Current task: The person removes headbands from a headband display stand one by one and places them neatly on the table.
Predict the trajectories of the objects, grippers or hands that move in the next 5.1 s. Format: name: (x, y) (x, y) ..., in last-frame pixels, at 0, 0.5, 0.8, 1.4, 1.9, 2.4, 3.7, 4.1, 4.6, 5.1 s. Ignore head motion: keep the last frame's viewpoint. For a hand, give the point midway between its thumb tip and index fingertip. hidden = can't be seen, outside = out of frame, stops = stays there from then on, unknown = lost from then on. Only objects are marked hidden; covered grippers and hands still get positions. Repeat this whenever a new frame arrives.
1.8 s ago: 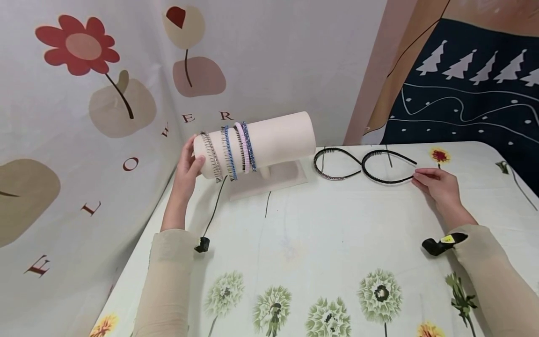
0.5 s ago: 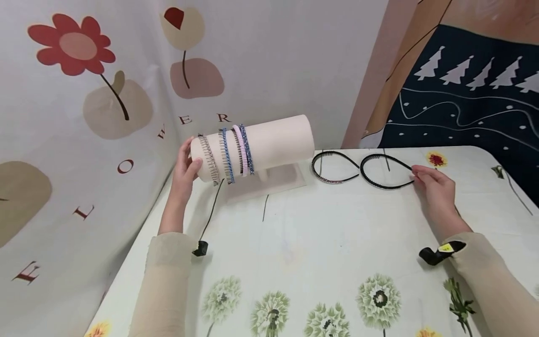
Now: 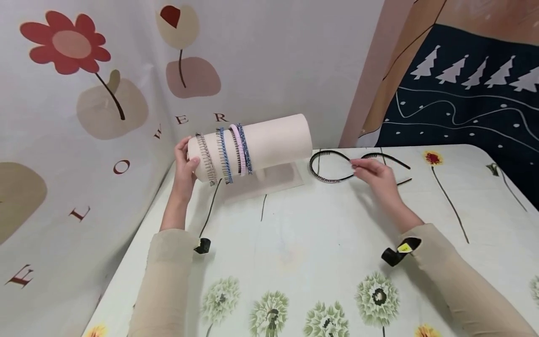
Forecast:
dark blue glitter headband: (244, 148) (244, 148) (244, 148) (244, 148) (244, 148) (245, 150) (273, 141) (285, 139) (299, 136) (309, 133)
right hand: (346, 166) (293, 177) (277, 182) (258, 181) (249, 183) (242, 184) (274, 173) (285, 167) (295, 164) (301, 161)

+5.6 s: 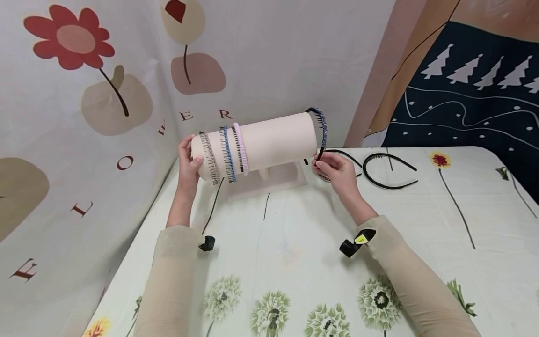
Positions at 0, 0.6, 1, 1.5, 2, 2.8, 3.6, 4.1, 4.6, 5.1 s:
dark blue glitter headband: (319, 134) (322, 135) (327, 137) (336, 137) (348, 138) (368, 139) (391, 146) (405, 148) (418, 151) (426, 154)
right hand: (309, 160) (313, 160) (317, 160) (328, 158) (340, 157) (366, 160) (399, 165) (418, 168) (430, 168) (440, 172)

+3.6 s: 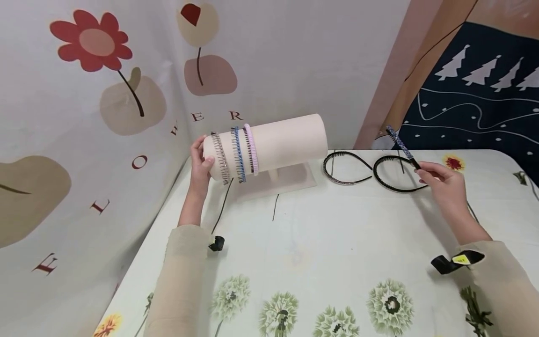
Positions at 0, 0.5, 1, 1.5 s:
dark blue glitter headband: (403, 148) (418, 150) (431, 154) (439, 157)
right hand: (411, 167) (431, 171) (443, 171) (454, 175)

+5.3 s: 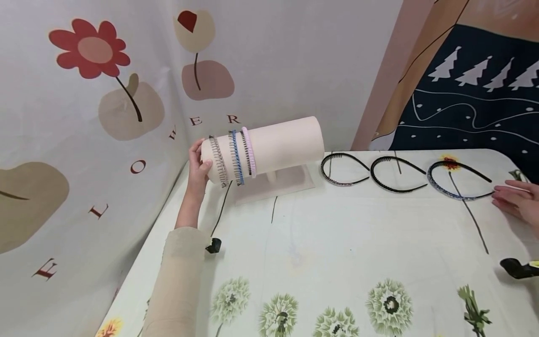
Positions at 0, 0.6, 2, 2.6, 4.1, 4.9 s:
right hand: (499, 178) (466, 173) (361, 186) (342, 185) (302, 188) (268, 187)

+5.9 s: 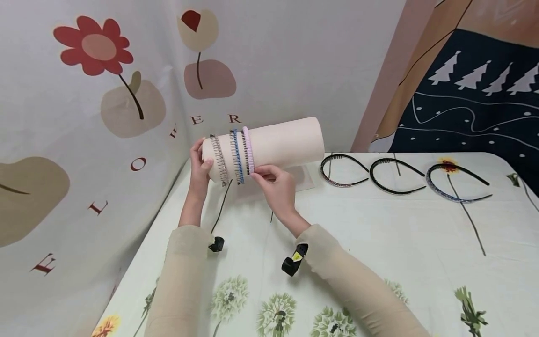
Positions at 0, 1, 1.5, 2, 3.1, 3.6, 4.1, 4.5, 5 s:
light pink toothed headband: (248, 152) (251, 154) (265, 150) (289, 143) (326, 136) (332, 139) (340, 143) (348, 148) (357, 159)
right hand: (244, 172) (248, 178) (269, 171) (291, 161) (327, 145) (335, 144) (343, 148) (347, 154) (351, 164)

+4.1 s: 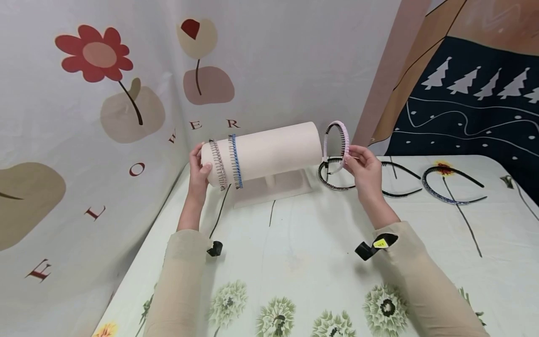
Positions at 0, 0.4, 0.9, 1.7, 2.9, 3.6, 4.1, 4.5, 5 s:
light pink toothed headband: (337, 147) (345, 152) (353, 162) (344, 190) (343, 208) stops
right hand: (340, 152) (344, 157) (348, 167) (340, 200) (329, 222) (329, 223) (329, 217) (325, 215) (312, 214)

